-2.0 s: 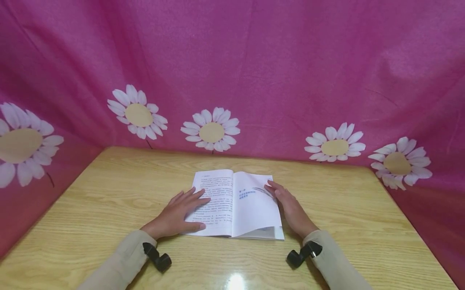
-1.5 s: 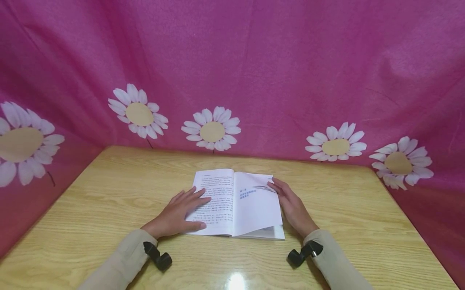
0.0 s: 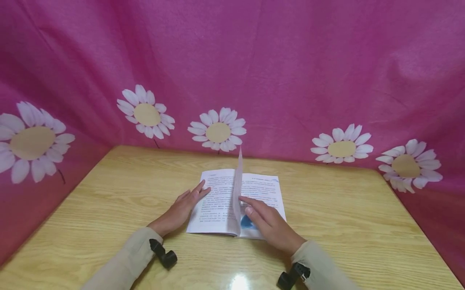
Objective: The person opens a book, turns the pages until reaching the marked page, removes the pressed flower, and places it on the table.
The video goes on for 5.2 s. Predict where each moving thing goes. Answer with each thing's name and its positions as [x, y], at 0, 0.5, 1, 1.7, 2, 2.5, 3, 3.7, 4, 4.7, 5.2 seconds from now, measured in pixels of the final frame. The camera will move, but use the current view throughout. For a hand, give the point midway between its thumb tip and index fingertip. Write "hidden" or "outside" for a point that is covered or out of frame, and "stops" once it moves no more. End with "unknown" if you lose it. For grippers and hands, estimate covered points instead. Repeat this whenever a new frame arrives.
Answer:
left hand: [208, 189] [204, 182] [203, 181] [216, 199] [219, 208] unknown
right hand: [245, 200] [235, 208] [228, 215] [226, 216] [226, 217] [231, 211] [255, 198] [268, 194] [266, 196] [265, 196] [271, 189]

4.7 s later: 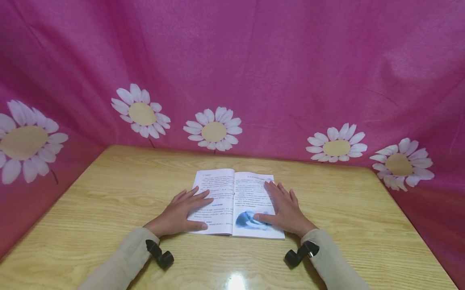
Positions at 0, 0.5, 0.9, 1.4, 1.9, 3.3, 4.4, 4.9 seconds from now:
right hand: [261, 195] [267, 188] [274, 183] [275, 181] [264, 190] [233, 211] [230, 214] [229, 214]

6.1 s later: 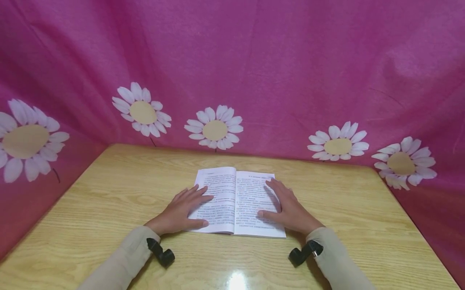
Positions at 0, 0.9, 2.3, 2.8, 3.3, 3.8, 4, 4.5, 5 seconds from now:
right hand: [264, 195] [263, 199] [279, 184] [278, 185] [279, 182] [271, 185] [262, 191] [246, 203] [239, 205]

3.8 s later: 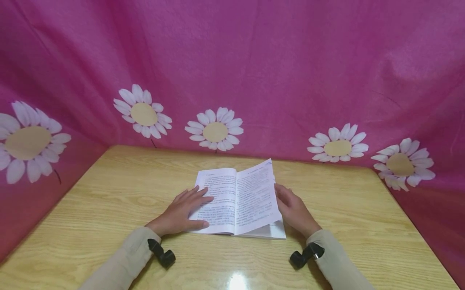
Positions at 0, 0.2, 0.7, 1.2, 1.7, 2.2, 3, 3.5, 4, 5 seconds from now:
right hand: [271, 186] [263, 192] [246, 204] [239, 206] [233, 211] [230, 215] [224, 217] [226, 216] [246, 204] [265, 199]

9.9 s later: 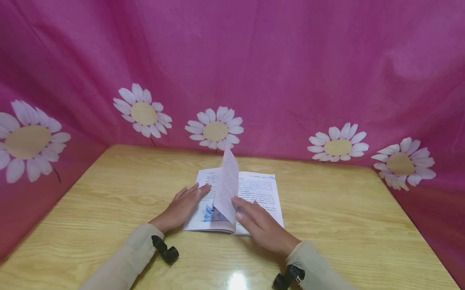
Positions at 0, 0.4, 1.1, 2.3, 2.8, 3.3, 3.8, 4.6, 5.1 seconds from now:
left hand: [210, 186] [197, 176] [199, 177] [216, 203] stops
right hand: [238, 204] [230, 209] [219, 217] [219, 216] [230, 203] [261, 189] [268, 189] unknown

